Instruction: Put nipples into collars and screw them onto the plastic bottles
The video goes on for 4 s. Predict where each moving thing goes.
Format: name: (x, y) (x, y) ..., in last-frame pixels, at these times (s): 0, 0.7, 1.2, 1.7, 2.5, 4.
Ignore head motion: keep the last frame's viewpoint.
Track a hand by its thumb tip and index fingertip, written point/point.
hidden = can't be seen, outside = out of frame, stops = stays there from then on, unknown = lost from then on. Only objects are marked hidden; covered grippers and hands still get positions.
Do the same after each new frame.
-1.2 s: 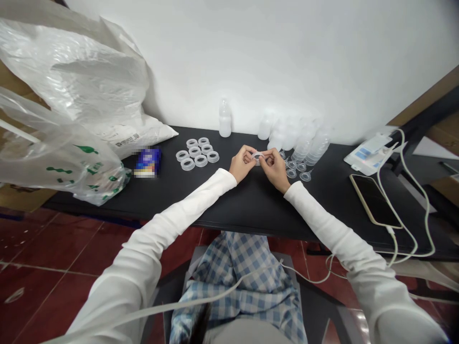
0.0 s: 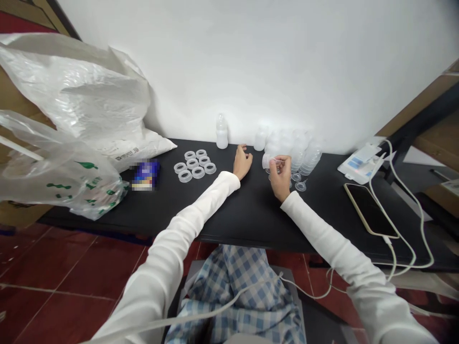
translucent screw collar: (273, 163) (280, 161) (260, 159) (254, 168) (256, 170) (268, 166)
clear silicone nipple: (278, 161) (284, 160) (265, 160) (260, 168) (262, 170) hidden
frosted plastic baby bottle: (260, 140) (247, 154) (241, 163) (238, 170) (239, 169) (250, 166)
left hand: (250, 154)/(248, 144) (244, 159)/(240, 155) (239, 161)/(236, 157) (232, 151)/(231, 164) (234, 154)/(234, 164) (244, 173)/(254, 172)
right hand: (271, 159)/(274, 160) (276, 157)/(279, 157) (264, 164)/(265, 157) (262, 169)/(256, 173) (260, 169)/(259, 171) (268, 159)/(268, 170)

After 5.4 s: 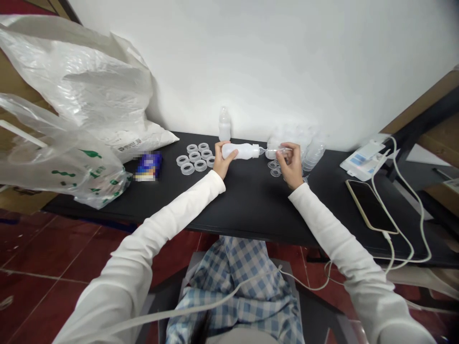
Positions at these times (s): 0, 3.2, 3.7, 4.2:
translucent screw collar: (256, 151) (208, 118) stops
clear silicone nipple: (263, 151) (207, 112) stops
frosted plastic baby bottle: (238, 151) (208, 130) stops
clear dome bottle cap: (276, 153) (207, 110) stops
translucent screw collar: (203, 147) hidden hidden (245, 147)
left hand: (236, 151)/(228, 144) (210, 134)/(203, 129) (210, 146)/(200, 138) (244, 142)/(247, 143)
right hand: (278, 151)/(282, 145) (268, 164)/(269, 163) (268, 165)/(267, 161) (262, 161)/(261, 158)

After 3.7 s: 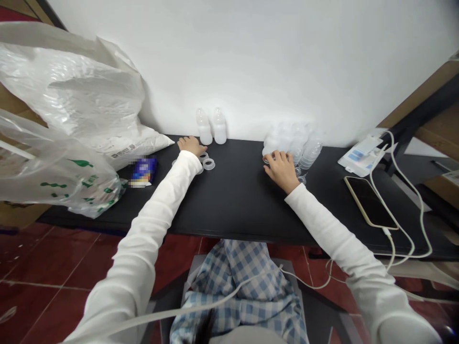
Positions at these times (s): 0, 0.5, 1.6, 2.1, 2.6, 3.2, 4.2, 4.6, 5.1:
translucent screw collar: hidden (241, 148) (258, 163) stops
left hand: (206, 148)/(196, 140) (240, 142)/(243, 144) (260, 161)/(254, 161) (260, 162)/(255, 164) (259, 163)/(253, 164) (259, 163)/(252, 160) (259, 163)/(248, 164) (259, 162)/(250, 163) (260, 163)/(253, 162)
right hand: (265, 164)/(264, 160) (259, 161)/(258, 158) (259, 160)/(261, 156) (256, 164)/(255, 163) (253, 163)/(255, 163) (257, 160)/(257, 158) (255, 162)/(256, 162) stops

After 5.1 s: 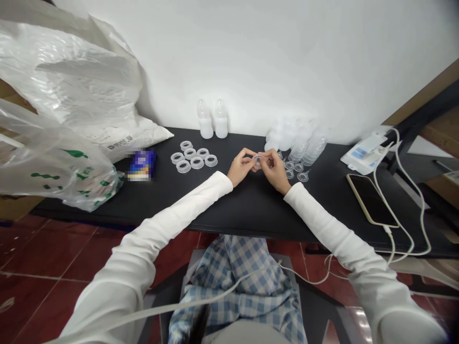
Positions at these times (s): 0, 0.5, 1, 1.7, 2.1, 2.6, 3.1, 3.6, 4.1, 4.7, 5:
translucent screw collar: (257, 160) (258, 159) (258, 159) (258, 159) (257, 160) (255, 157) (269, 148) (284, 148) (267, 147) (257, 156) (257, 158)
clear silicone nipple: (257, 159) (258, 158) (259, 158) (258, 159) (258, 159) (260, 152) (274, 149) (288, 149) (274, 148) (264, 157) (263, 158)
frosted plastic baby bottle: (272, 140) (272, 140) (272, 140) (272, 140) (272, 140) (272, 140) (272, 140) (269, 137) (249, 149) (242, 156) (242, 159)
left hand: (262, 158)/(255, 157) (262, 160)/(254, 157) (260, 160)/(254, 156) (261, 161)/(252, 158) (262, 159)/(253, 157) (257, 157)/(253, 152) (262, 153)/(260, 142) (269, 147)/(265, 138) (249, 156)/(235, 144) (238, 141)/(232, 151) (234, 139)/(230, 153)
right hand: (259, 157)/(259, 157) (258, 159)/(259, 154) (257, 159)/(258, 154) (255, 160)/(258, 156) (258, 160)/(256, 156) (262, 156)/(262, 149) (268, 150)/(275, 148) (280, 145)/(285, 144) (269, 153)/(272, 145) (264, 161)/(259, 161) (264, 162)/(257, 164)

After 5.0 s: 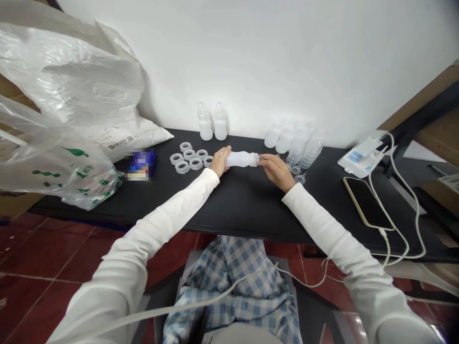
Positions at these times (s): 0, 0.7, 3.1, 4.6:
translucent screw collar: (255, 160) (255, 162) (255, 162) (248, 148)
clear silicone nipple: (261, 160) (261, 162) (262, 163) (255, 148)
frosted plastic baby bottle: (239, 160) (239, 160) (239, 160) (229, 150)
left hand: (233, 140)/(229, 155) (229, 145)/(230, 156) (233, 144)/(234, 152) (222, 137)/(224, 143)
right hand: (262, 164)/(255, 166) (265, 165)/(253, 168) (256, 165)/(257, 156) (271, 156)/(271, 155)

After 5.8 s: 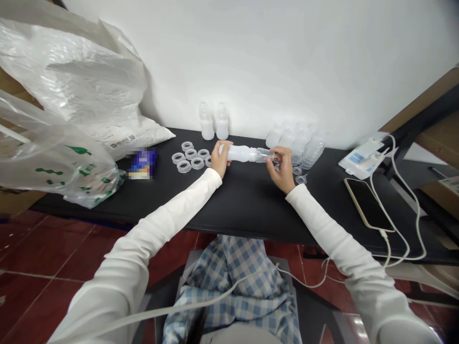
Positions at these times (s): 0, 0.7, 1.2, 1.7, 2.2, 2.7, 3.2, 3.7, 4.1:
translucent screw collar: (254, 155) (264, 167) (270, 162) (271, 160) (240, 137) (234, 123) (230, 120) stops
clear silicone nipple: (261, 155) (270, 169) (276, 162) (255, 143) (240, 130) (234, 116) (231, 113) stops
frosted plastic baby bottle: (236, 153) (248, 165) (251, 160) (254, 161) (240, 147) (234, 133) (230, 131) stops
clear dome bottle cap: (266, 156) (272, 169) (278, 162) (279, 159) (241, 128) (234, 114) (231, 111) stops
translucent screw collar: (209, 161) (209, 161) (209, 161) (209, 161) (209, 161) (209, 161) (209, 161) (220, 165) hidden
left hand: (230, 138)/(231, 146) (248, 149)/(240, 159) (252, 153)/(246, 153) (257, 170)/(257, 155) (243, 151)/(236, 143) (235, 142)/(231, 129) (229, 145)/(230, 136) (240, 153)/(236, 145) (241, 160)/(237, 156)
right hand: (268, 159)/(270, 150) (267, 165)/(267, 162) (278, 156)/(273, 155) (278, 151)/(273, 153) (260, 162)/(257, 163) (266, 164)/(270, 167) (270, 167)/(271, 166) (273, 163)/(270, 164) (269, 161)/(265, 160)

